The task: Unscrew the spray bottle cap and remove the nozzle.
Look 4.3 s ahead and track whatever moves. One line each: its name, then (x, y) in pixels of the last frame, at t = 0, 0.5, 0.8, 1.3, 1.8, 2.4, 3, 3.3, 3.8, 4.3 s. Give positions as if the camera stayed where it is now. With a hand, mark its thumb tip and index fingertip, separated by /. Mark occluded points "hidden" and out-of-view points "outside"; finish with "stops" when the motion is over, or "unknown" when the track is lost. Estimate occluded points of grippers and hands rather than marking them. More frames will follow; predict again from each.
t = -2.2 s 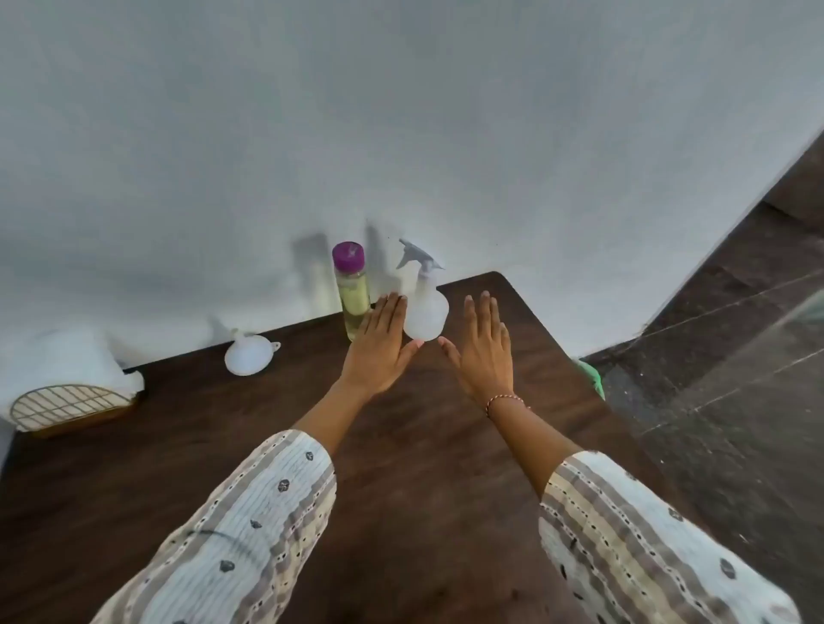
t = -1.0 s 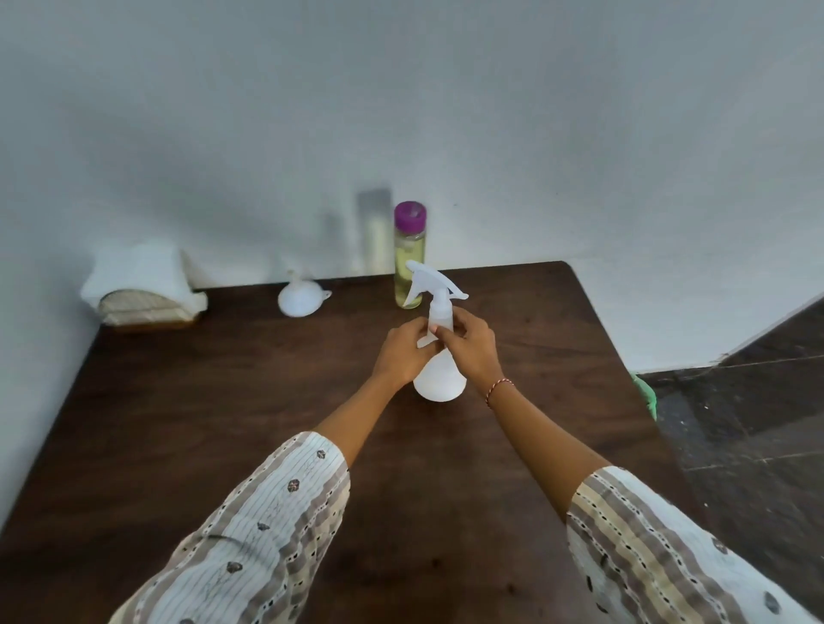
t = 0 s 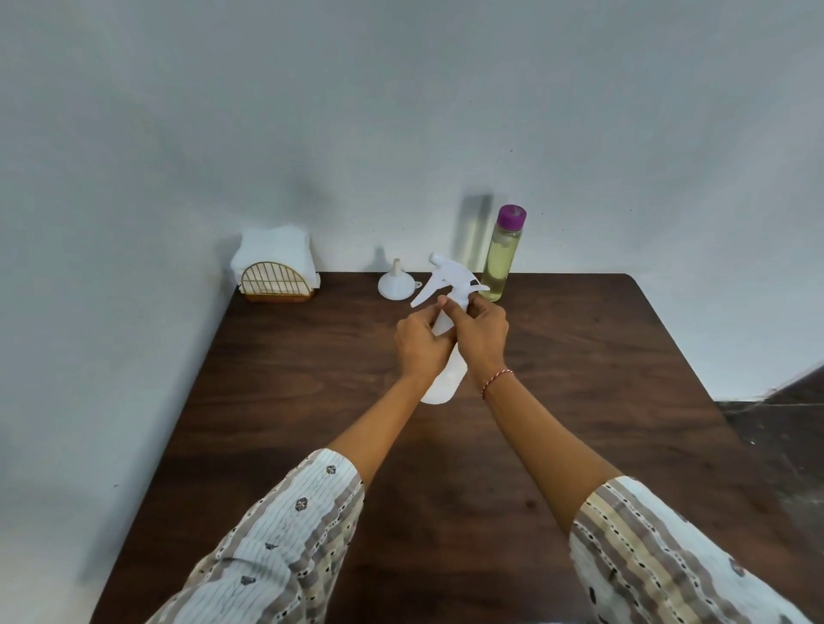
white translucent spray bottle body: (445, 376) (435, 376) (430, 383) (429, 387) (421, 386) (422, 378) (423, 372) (425, 374) (432, 367) (424, 358)
white trigger nozzle with tube: (452, 278) (444, 283) (439, 291) (426, 290) (424, 290) (425, 283) (426, 283) (446, 271) (524, 259) (591, 320)
left hand: (456, 314)/(456, 321) (453, 327)/(454, 314) (451, 333)/(450, 319) (444, 334)/(441, 319) (441, 335)/(438, 318) (439, 327)/(437, 311) (441, 330)/(436, 315) (452, 339)/(445, 321) (449, 355)/(446, 328) (433, 351)/(431, 326)
right hand: (441, 298)/(446, 310) (424, 311)/(444, 310) (423, 319)/(437, 311) (424, 318)/(431, 313) (426, 318)/(427, 306) (422, 305)/(437, 303) (414, 311)/(436, 300) (439, 302)/(438, 296) (498, 285)/(499, 280) (554, 323)/(556, 323)

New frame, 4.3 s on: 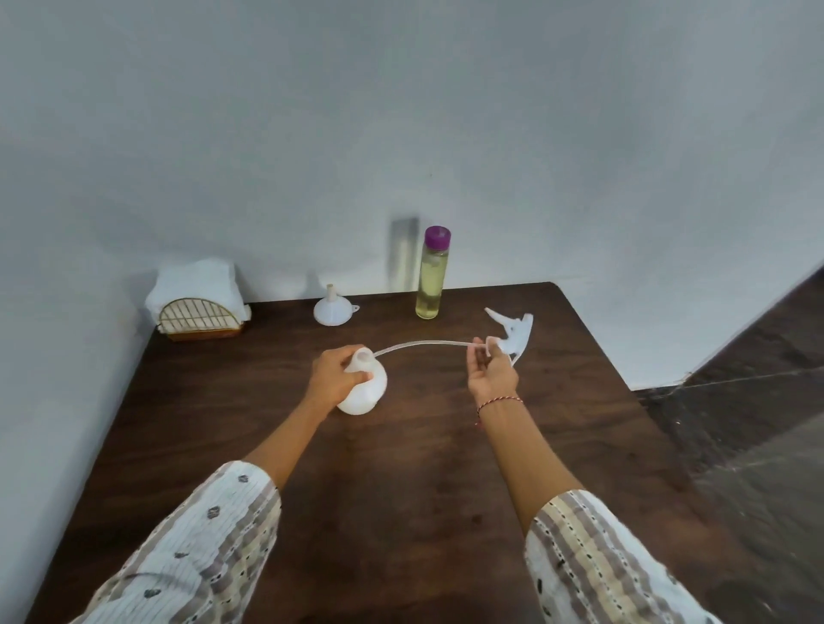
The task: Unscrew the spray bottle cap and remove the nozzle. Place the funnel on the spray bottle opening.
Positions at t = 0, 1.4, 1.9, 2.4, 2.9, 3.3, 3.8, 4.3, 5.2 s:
white translucent spray bottle body: (363, 385) (428, 386) stops
white trigger nozzle with tube: (515, 333) (488, 369) (477, 378) stops
white plastic funnel: (332, 309) (332, 309) (332, 309) (332, 309) (337, 313) (332, 306) (377, 292) (415, 285) (431, 334)
left hand: (370, 377)/(366, 351) (436, 372)/(423, 352) (426, 346)/(415, 343) (348, 309)/(347, 299) (326, 300)/(330, 289) (329, 299)/(306, 296) (378, 303)/(379, 292) (385, 274)/(383, 265) (398, 327)/(405, 325)
right hand: (484, 338)/(485, 338) (495, 383)/(503, 389) (466, 346)/(462, 341) (391, 301)/(387, 298) (334, 295)/(325, 288) (350, 296)/(349, 294) (393, 277)/(389, 286) (441, 274)/(433, 270) (456, 318)/(448, 314)

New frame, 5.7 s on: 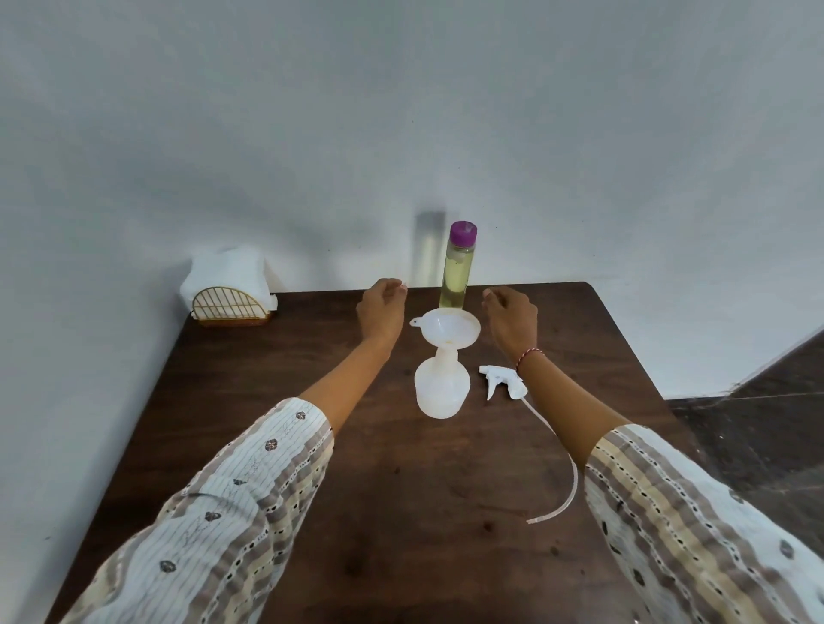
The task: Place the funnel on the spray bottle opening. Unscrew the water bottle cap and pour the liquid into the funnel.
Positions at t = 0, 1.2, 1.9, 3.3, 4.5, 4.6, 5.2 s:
tall clear water bottle: (457, 273) (455, 280) (511, 290) (452, 438) (440, 433) (444, 431) (492, 414)
purple screw cap: (463, 233) (464, 239) (521, 239) (450, 397) (380, 412) (375, 425) (385, 456)
left hand: (399, 287)/(401, 284) (469, 254)/(456, 227) (528, 257)/(520, 227) (463, 392)/(435, 378) (380, 401)/(381, 397) (385, 421)/(379, 410) (398, 477)/(383, 432)
right hand: (490, 290)/(481, 300) (444, 267)/(465, 254) (496, 275)/(519, 254) (430, 437)/(446, 396) (424, 436)/(440, 398) (427, 434)/(444, 399) (475, 414)/(495, 388)

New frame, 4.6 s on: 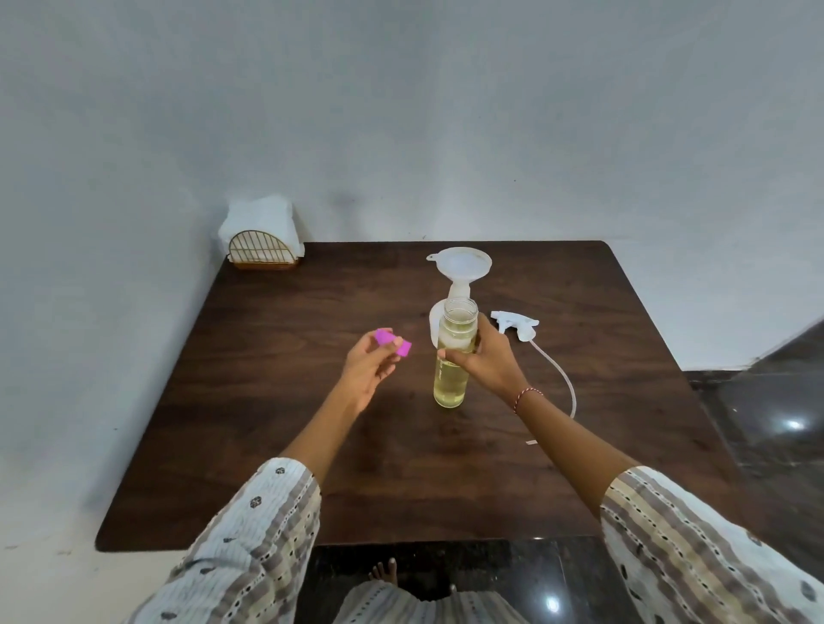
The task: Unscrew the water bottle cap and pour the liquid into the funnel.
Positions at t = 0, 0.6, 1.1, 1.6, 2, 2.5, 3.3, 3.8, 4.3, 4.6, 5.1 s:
tall clear water bottle: (455, 355) (499, 342) (515, 307) (517, 275) (522, 262) (532, 255) (540, 253) stops
purple screw cap: (393, 342) (401, 380) stops
left hand: (402, 344)/(396, 334) (412, 401)/(400, 364) (414, 255)/(420, 266) (431, 261)/(437, 261) (435, 261)/(438, 260) (435, 262)/(440, 258) (435, 264)/(439, 260) stops
right hand: (439, 353)/(455, 326) (483, 339)/(503, 318) (498, 302)/(522, 283) (498, 278)/(509, 249) (506, 275)/(514, 242) (510, 269)/(513, 236) (516, 265)/(515, 235) (519, 260)/(513, 233) stops

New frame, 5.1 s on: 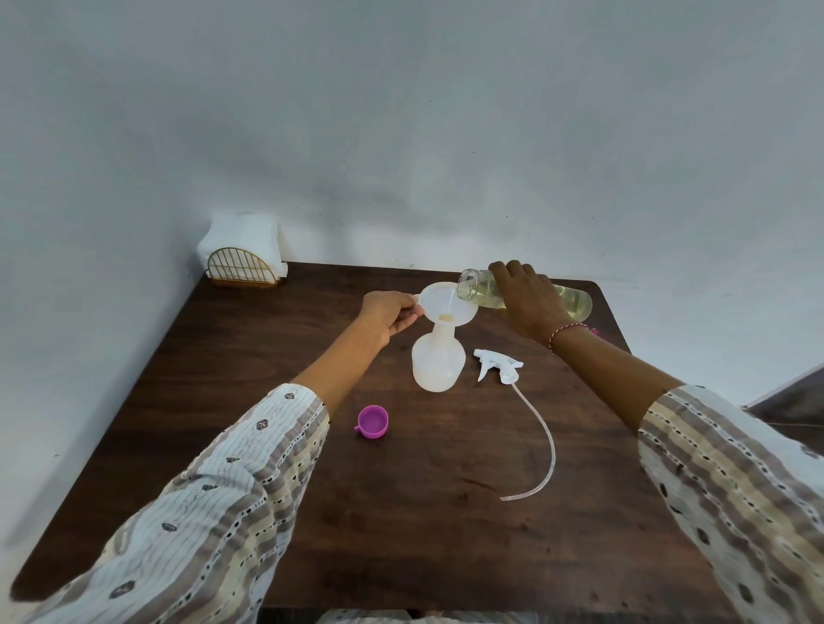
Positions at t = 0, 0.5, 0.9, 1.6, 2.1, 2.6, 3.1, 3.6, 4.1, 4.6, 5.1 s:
right hand: (505, 300)/(496, 273) (505, 302)/(498, 273) (509, 300)/(501, 273) (513, 294)/(501, 266) stops

